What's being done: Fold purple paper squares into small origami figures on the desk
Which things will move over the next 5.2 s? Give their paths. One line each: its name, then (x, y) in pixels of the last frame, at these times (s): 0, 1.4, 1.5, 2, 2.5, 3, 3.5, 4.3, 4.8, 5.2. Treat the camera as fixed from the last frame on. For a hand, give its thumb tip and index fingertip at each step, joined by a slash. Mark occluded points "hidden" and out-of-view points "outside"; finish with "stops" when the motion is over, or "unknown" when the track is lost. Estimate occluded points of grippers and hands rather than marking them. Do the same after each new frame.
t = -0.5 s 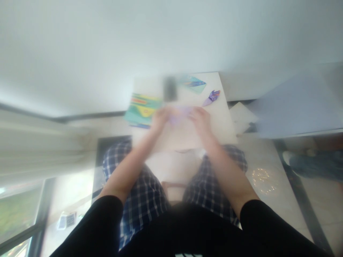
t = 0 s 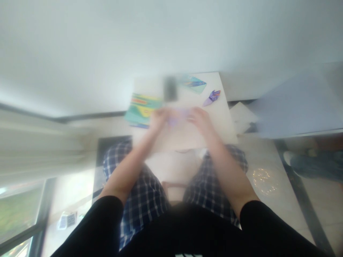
light purple origami paper: (178, 116) (179, 128) (180, 128) (183, 128) (183, 126) (183, 124) (182, 123) (181, 124) (181, 120) (179, 115)
left hand: (169, 111)/(172, 116) (175, 120)/(175, 122) (175, 121)/(174, 124) (175, 124)/(178, 125) (174, 121)/(171, 127) (174, 120)/(175, 122) (171, 123)/(174, 123) (176, 120)/(173, 122) (177, 118)/(177, 118) (174, 113)/(174, 113)
right hand: (189, 109)/(191, 111) (179, 122)/(180, 118) (180, 121)/(180, 118) (185, 120)/(182, 122) (185, 118)/(184, 121) (187, 117)/(186, 120) (189, 115)/(186, 117) (185, 117)/(181, 117) (189, 114)/(186, 109) (188, 114)/(185, 110)

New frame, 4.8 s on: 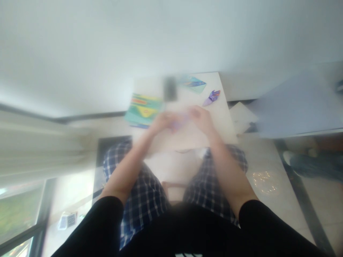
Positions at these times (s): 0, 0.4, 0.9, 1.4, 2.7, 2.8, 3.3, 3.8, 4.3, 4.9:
light purple origami paper: (181, 120) (178, 115) (180, 116) (183, 120) (182, 122) (185, 122) (192, 123) (191, 121) (192, 124) (182, 119)
left hand: (177, 118)/(177, 119) (174, 113)/(173, 113) (175, 117)/(176, 115) (178, 123)/(182, 120) (179, 120)/(181, 115) (178, 119)/(181, 114) (179, 122)/(182, 119) (182, 121)/(184, 118) (184, 118)/(186, 116) (176, 119)/(178, 114)
right hand: (188, 114)/(186, 109) (187, 114)/(185, 110) (188, 116)/(186, 112) (185, 116)/(182, 109) (181, 121)/(177, 118) (181, 121)/(178, 118) (182, 119)/(182, 117) (181, 117)/(181, 104) (182, 118)/(181, 116) (186, 117)/(184, 104)

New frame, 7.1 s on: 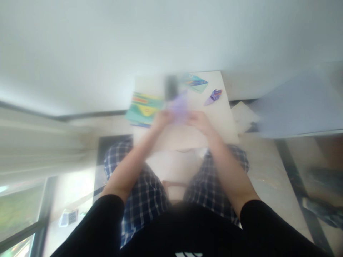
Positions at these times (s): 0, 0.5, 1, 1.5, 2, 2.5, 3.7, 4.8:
light purple origami paper: (178, 108) (177, 111) (180, 109) (181, 108) (183, 107) (186, 106) (186, 119) (181, 114)
left hand: (175, 115)/(172, 118) (173, 108)/(173, 112) unknown
right hand: (182, 121)/(182, 117) (181, 122)/(181, 119) (182, 121)/(182, 118) (183, 119)/(184, 117) (184, 119)/(185, 116) (187, 118)/(187, 114) (185, 119)/(185, 119) (186, 107)/(182, 111)

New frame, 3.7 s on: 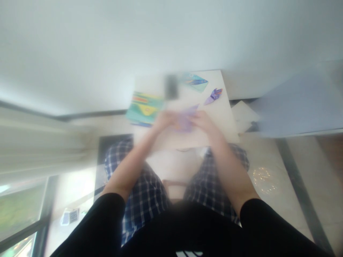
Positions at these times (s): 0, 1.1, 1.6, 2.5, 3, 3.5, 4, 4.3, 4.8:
light purple origami paper: (186, 119) (181, 113) (180, 113) (175, 112) (175, 112) (174, 107) (175, 108) (177, 110) (181, 112)
left hand: (179, 116)/(178, 119) (183, 116)/(183, 110) (179, 118)/(180, 112) (174, 111)/(170, 102) (172, 111)/(170, 106) (172, 108)/(170, 100) (171, 109)/(171, 102) (175, 111)/(177, 105) (177, 116)/(177, 108)
right hand: (185, 118)/(185, 119) (186, 107)/(182, 110) (187, 112)/(185, 102) (186, 117)/(184, 115) (178, 121)/(178, 117) (178, 121)/(178, 116) (182, 118)/(182, 119) (179, 121)/(177, 117) (182, 118)/(184, 113)

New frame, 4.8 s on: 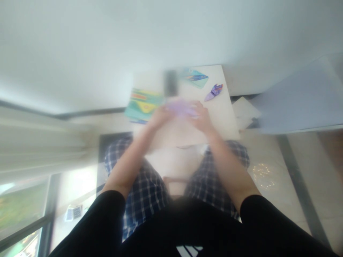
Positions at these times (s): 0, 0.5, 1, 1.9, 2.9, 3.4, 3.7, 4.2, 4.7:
light purple origami paper: (181, 109) (184, 111) (184, 109) (182, 107) (188, 104) (187, 99) (183, 100) stops
left hand: (177, 113)/(176, 106) (179, 118)/(182, 107) (184, 118)/(185, 106) (180, 110)/(181, 102) (181, 107)/(178, 97) (178, 109)/(177, 101) (175, 108)/(173, 99) (178, 110)/(178, 104) (176, 110)/(176, 107)
right hand: (182, 115)/(184, 110) (182, 114)/(184, 109) (182, 112)/(187, 101) (183, 110)/(186, 100) (184, 105)/(182, 107) (183, 109)/(186, 100) (182, 112)/(186, 95) (184, 111)/(183, 98) (184, 114)/(182, 112)

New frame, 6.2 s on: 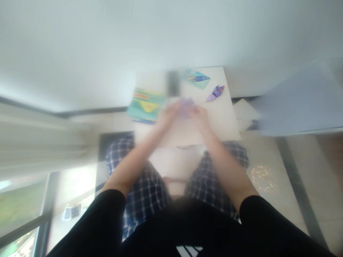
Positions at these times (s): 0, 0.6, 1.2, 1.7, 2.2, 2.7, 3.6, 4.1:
light purple origami paper: (185, 108) (183, 111) (184, 113) (186, 115) stops
left hand: (181, 106)/(181, 101) (183, 110)/(180, 101) (183, 114)/(183, 110) (181, 110)/(182, 110) (181, 111)/(183, 107) (182, 112)/(183, 110) (187, 122)/(187, 111) (186, 118)/(188, 114)
right hand: (184, 107)/(186, 111) (184, 112)/(189, 106) (185, 111)/(188, 103) (185, 112)/(187, 109) (187, 109)/(189, 104) (189, 108)/(191, 107) stops

